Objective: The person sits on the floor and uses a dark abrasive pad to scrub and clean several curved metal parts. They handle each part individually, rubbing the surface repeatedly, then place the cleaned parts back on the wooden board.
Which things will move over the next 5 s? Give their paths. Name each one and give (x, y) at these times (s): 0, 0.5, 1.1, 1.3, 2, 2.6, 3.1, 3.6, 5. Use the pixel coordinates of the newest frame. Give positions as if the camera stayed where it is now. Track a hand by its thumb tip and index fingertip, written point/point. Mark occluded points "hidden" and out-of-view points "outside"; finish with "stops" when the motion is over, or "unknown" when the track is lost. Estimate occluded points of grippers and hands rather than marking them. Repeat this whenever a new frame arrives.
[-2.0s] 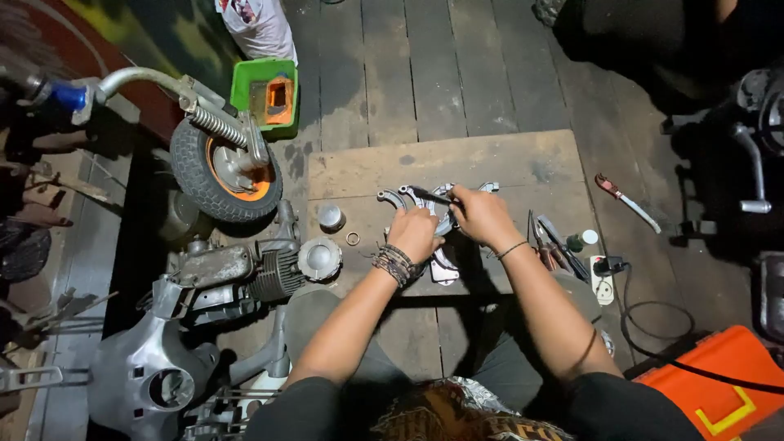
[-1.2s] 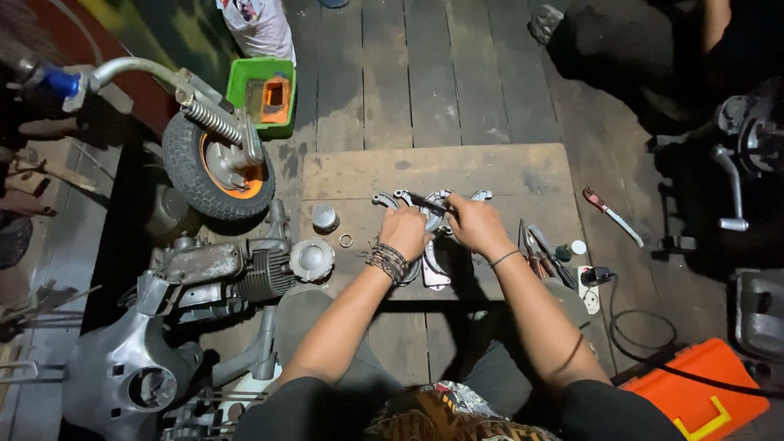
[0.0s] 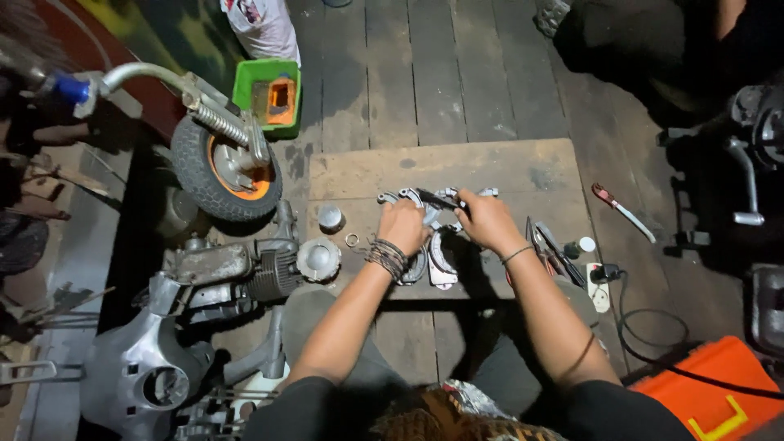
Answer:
dark abrasive pad: (440, 200) (433, 205) (430, 203) (441, 196) (458, 182) (461, 171) (450, 181) (443, 189) (440, 188)
curved metal brake shoe: (431, 216) (437, 221) (436, 219) (427, 213) (434, 205) (436, 198) (435, 205) stops
left hand: (427, 231)/(420, 220) (433, 235)/(427, 223) (432, 232)/(425, 220) (422, 225)/(415, 216) (430, 221)/(425, 210) (432, 210)/(434, 194) (443, 216)/(429, 208) (431, 214)/(426, 198) (436, 217)/(426, 206)
right hand: (460, 212)/(459, 203) (451, 217)/(452, 205) (450, 215)/(450, 204) (457, 212)/(458, 201) (472, 197)/(472, 188) (469, 191)/(468, 181) (465, 198)/(459, 188) (458, 204)/(456, 195) (452, 204)/(451, 195)

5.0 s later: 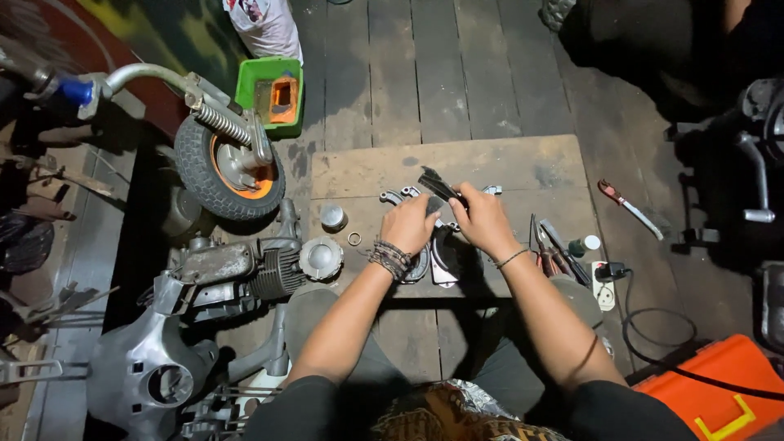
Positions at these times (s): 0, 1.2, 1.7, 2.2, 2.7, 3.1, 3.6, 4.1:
curved metal brake shoe: (434, 205) (436, 206) (440, 208) (437, 206) (427, 199) (433, 216) (417, 212) (413, 206)
left hand: (437, 215)/(427, 204) (440, 216)/(428, 206) (445, 220)/(435, 208) (442, 216)/(431, 203) (431, 198)/(418, 181) (432, 194)/(434, 188) (408, 188)/(421, 191) (406, 184)/(412, 185)

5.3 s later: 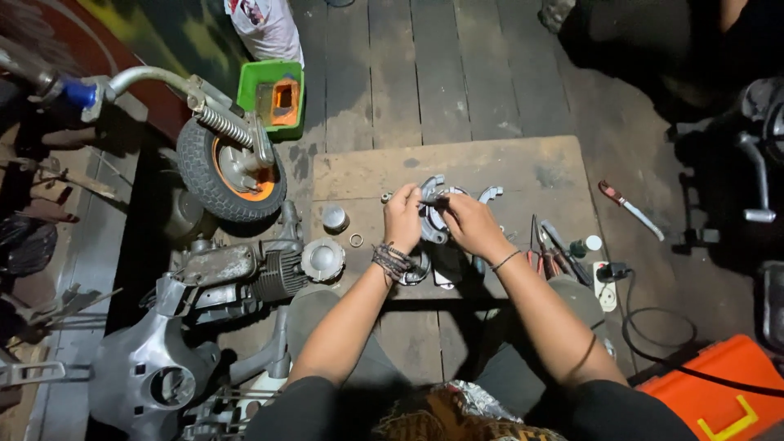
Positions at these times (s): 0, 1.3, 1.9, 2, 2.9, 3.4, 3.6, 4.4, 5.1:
dark abrasive pad: (436, 203) (439, 202) (432, 211) (434, 209) (444, 209) (431, 219) (440, 211) (429, 215) (427, 212)
curved metal brake shoe: (424, 211) (419, 207) (412, 204) (410, 200) (414, 206) (408, 202) (405, 206) (413, 209) (412, 219)
left hand: (417, 190)/(419, 186) (411, 188)/(415, 183) (400, 183)/(410, 177) (398, 184)/(408, 177) (399, 182)/(411, 175) (399, 185)/(408, 176) (390, 182)/(398, 174) (404, 193)/(414, 177) (394, 193)/(399, 174)
right hand: (444, 212)/(441, 208) (447, 210)/(447, 211) (441, 224)/(438, 223) (446, 219)/(444, 221) (447, 218)/(438, 214) (437, 228)/(433, 225) (449, 219)/(445, 216) (442, 223)/(433, 219) (436, 227)/(429, 225)

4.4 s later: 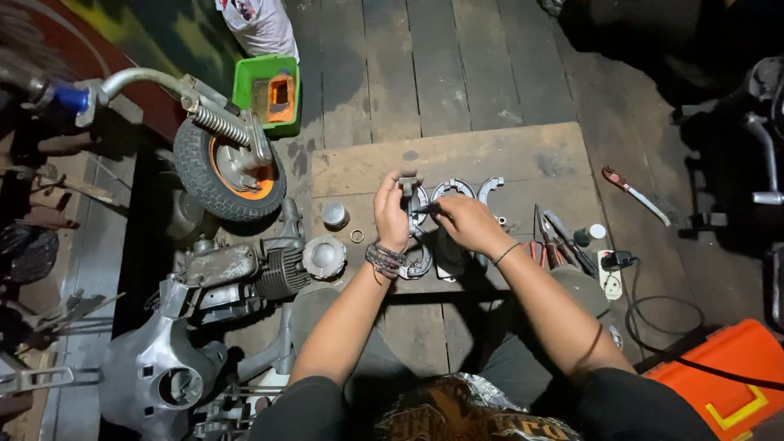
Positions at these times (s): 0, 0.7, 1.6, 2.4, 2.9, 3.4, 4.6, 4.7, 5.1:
dark abrasive pad: (428, 208) (426, 205) (435, 192) (441, 182) stops
curved metal brake shoe: (410, 203) (410, 213) (422, 222) (429, 207) stops
left hand: (401, 187)/(411, 170) (390, 188)/(395, 167) (408, 195)/(397, 167) (424, 196)/(417, 178) (431, 207)/(420, 186) (437, 207)/(420, 182) (424, 197)/(402, 177) (433, 205)/(413, 184) (434, 207)/(418, 187)
right hand: (441, 216)/(432, 212) (435, 220)/(428, 219) (436, 214)/(425, 211) (443, 205)/(437, 211) (446, 201)/(439, 211) (445, 197)/(439, 207) stops

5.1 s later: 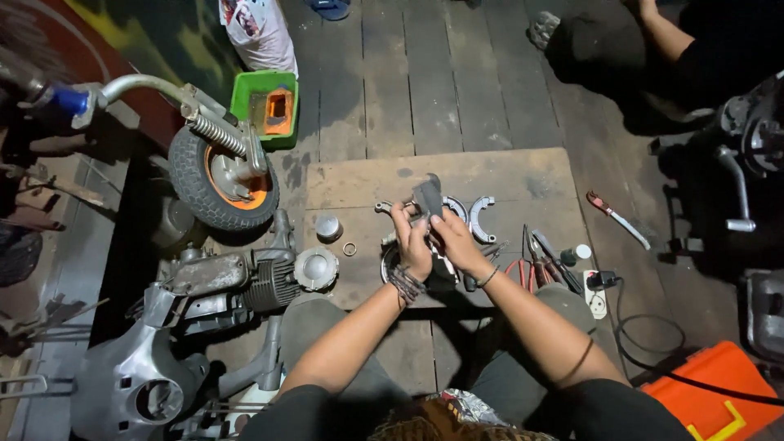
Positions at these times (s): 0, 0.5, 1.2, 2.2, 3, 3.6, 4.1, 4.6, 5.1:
left hand: (425, 221)/(411, 201) (418, 216)/(401, 195) (417, 218)/(412, 212) (417, 220)/(414, 217) (413, 218)/(409, 213) (421, 224)/(417, 219) (420, 219)/(415, 213) (414, 215)/(409, 208) (405, 210)/(399, 204)

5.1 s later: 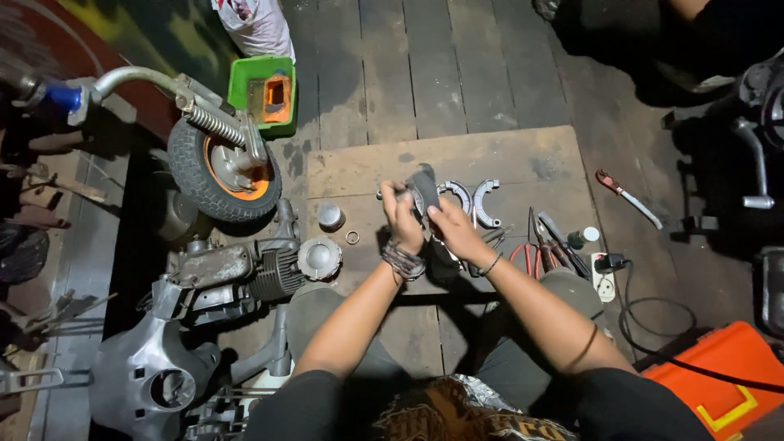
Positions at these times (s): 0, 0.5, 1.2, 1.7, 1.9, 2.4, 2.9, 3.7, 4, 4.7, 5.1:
dark abrasive pad: (424, 189) (429, 184) (451, 176) (456, 163) (462, 162) (436, 173) (434, 174) (437, 173) (447, 166) (441, 167) (438, 172)
curved metal brake shoe: (415, 208) (411, 206) (430, 206) (431, 194) (435, 200) (419, 180) (414, 179) (403, 171) (425, 177) (406, 177) (409, 175)
left hand: (409, 198)/(403, 191) (407, 198)/(400, 190) (419, 200)/(418, 190) (427, 189)/(423, 190) (418, 185)/(417, 183) (406, 185)/(406, 178) (404, 186)/(400, 180) (397, 186)/(389, 178) (428, 194)/(416, 173) (400, 180)/(407, 182) (402, 180)/(408, 184)
right hand: (431, 204)/(423, 210) (435, 199)/(431, 208) (435, 197)/(437, 197) (450, 190)/(458, 188) (453, 186)/(458, 183) (438, 197)/(451, 200) (437, 199)/(449, 202) (439, 197)/(451, 202) (448, 191)/(458, 197) (445, 191)/(457, 196) (442, 193)/(454, 204)

